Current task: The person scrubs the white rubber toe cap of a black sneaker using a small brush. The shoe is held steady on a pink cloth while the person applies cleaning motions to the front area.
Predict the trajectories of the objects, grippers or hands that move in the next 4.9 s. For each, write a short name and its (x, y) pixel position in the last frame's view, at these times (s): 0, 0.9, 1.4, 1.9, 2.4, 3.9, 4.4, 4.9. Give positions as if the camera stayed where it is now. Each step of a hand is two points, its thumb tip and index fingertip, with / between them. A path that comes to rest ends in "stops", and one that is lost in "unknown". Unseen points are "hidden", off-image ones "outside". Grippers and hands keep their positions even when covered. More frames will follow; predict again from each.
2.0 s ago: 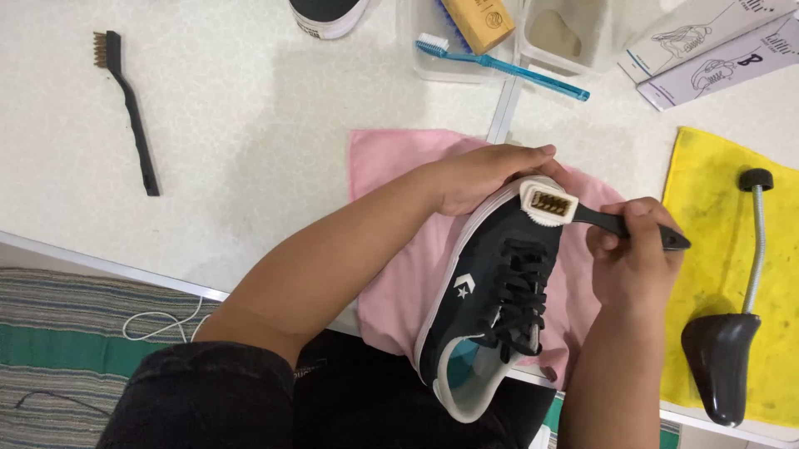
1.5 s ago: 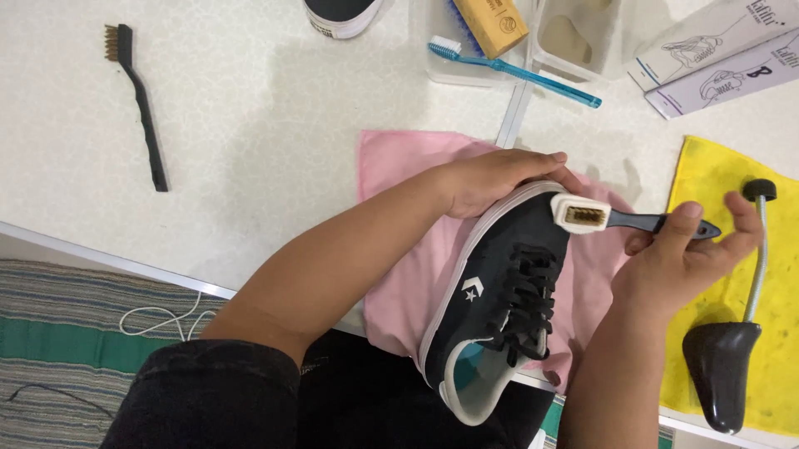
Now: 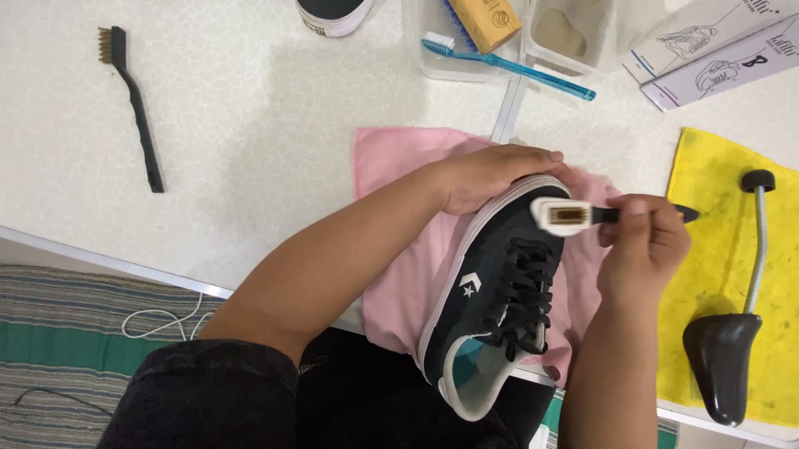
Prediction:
white-headed suede brush with black handle: (605, 215) (607, 217) (589, 220) (608, 220) (599, 218) (589, 218) (620, 217) (600, 219)
left hand: (564, 155)/(580, 184) (561, 161)/(568, 167) (560, 161)/(579, 185) (557, 163)/(573, 174) (558, 165)/(572, 173) (559, 164)/(579, 184) (558, 165)/(574, 178) (560, 166)/(575, 178)
right hand: (636, 201)/(613, 209) (634, 199)/(614, 209) (611, 206)/(595, 215) (642, 200)/(614, 206) (623, 202)/(606, 213) (612, 202)/(595, 213) (655, 199)/(627, 209) (623, 201)/(608, 215)

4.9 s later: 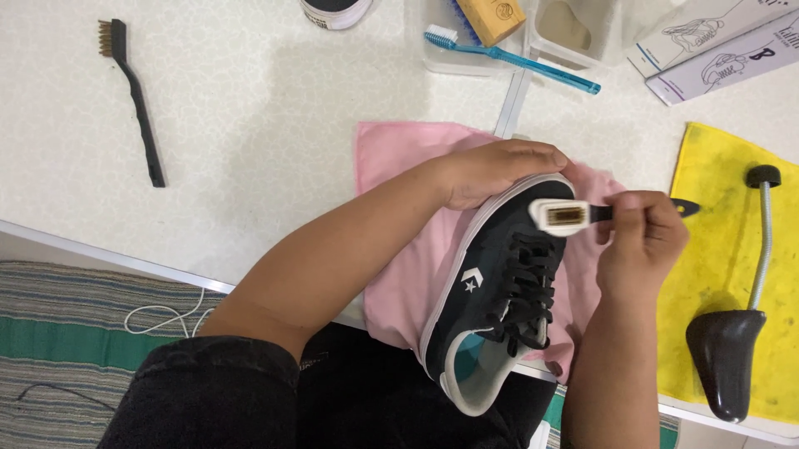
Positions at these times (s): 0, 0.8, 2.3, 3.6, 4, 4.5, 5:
white-headed suede brush with black handle: (603, 213) (593, 212) (595, 212) (617, 204) (620, 205) (617, 205) (613, 207)
right hand: (627, 196)/(611, 209) (616, 198)/(602, 209) (618, 198)/(600, 207) (647, 191)/(624, 196) (649, 191)/(625, 196) (642, 191)/(624, 199) (634, 198)/(618, 201)

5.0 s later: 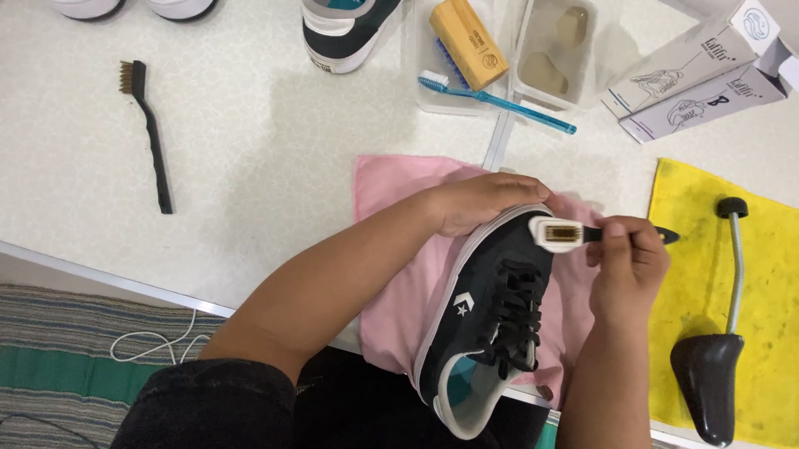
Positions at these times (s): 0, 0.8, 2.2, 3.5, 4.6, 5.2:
white-headed suede brush with black handle: (595, 234) (600, 238) (601, 236) (598, 237) (575, 236) (595, 237)
right hand: (614, 226)/(600, 229) (624, 225)/(605, 233) (621, 223)/(608, 234) (620, 226)/(604, 224) (586, 227)/(593, 222) (612, 223)/(610, 222)

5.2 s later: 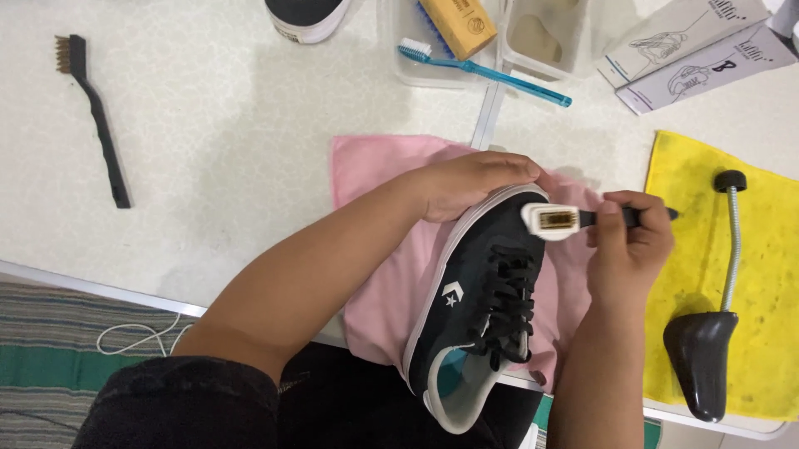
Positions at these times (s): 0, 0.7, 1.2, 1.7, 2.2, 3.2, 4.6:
white-headed suede brush with black handle: (592, 218) (571, 222) (574, 225) (593, 225) (595, 228) (574, 229) (583, 227)
right hand: (610, 204)/(608, 203) (584, 207)/(584, 204) (590, 208)/(589, 205) (613, 207)/(611, 204) (617, 206)/(614, 205) (588, 211)/(593, 206) (604, 210)/(604, 204)

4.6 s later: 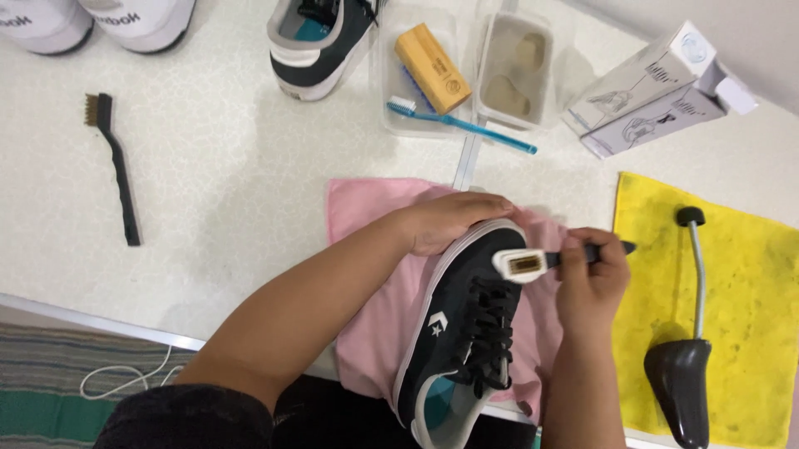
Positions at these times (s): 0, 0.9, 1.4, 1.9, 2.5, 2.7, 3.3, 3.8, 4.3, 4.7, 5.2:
white-headed suede brush with black handle: (558, 258) (554, 258) (558, 257) (565, 254) (546, 250) (555, 248) (559, 247) (548, 245) (541, 248) (615, 242) (595, 244)
left hand: (514, 206)/(527, 218) (495, 202)/(528, 227) (491, 206)/(525, 224) (493, 226)/(528, 225) (494, 224)/(524, 222) (493, 223)/(525, 221) (499, 224)/(529, 222) (497, 222)/(529, 225) (501, 210)/(526, 223) (509, 237)/(528, 226) (501, 265)/(528, 228)
right hand: (575, 242)/(575, 237) (575, 238)/(575, 235) (578, 238)/(576, 234) (584, 240)/(584, 235) (554, 245)/(562, 236) (566, 243)/(573, 236) (572, 242)/(574, 233) (555, 244)/(560, 233) (549, 247)/(555, 241) (631, 243)/(631, 244) (610, 240)/(610, 243)

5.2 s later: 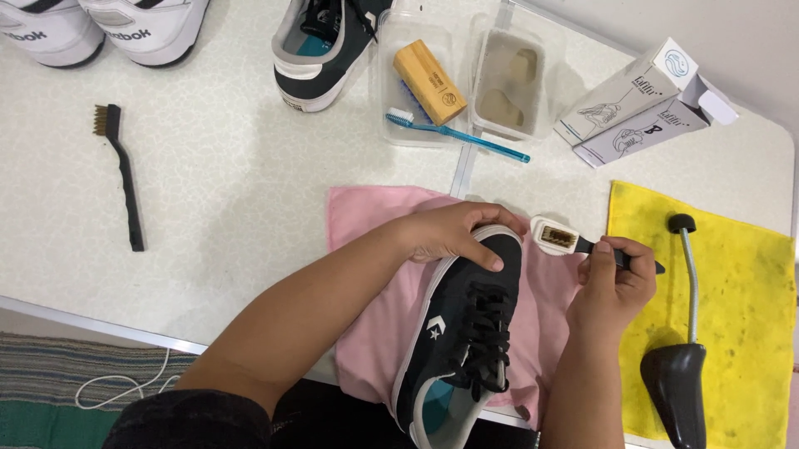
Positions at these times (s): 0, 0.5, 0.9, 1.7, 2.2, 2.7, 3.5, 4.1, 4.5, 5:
white-headed suede brush with black handle: (591, 248) (585, 248) (574, 251) (534, 257) (532, 256) (552, 252) (527, 259) (555, 255) (554, 255) (538, 256)
left hand: (499, 269)/(525, 233) (495, 273)/(525, 235) (505, 224)/(523, 227) stops
right hand: (605, 245)/(604, 248) (598, 245)/(597, 247) (588, 245)/(591, 244) (545, 252)/(548, 245) (541, 251)/(544, 243) (567, 247)/(568, 237) (539, 255)/(540, 241) (569, 247)/(566, 237) (570, 248)/(566, 241) (549, 251)/(546, 243)

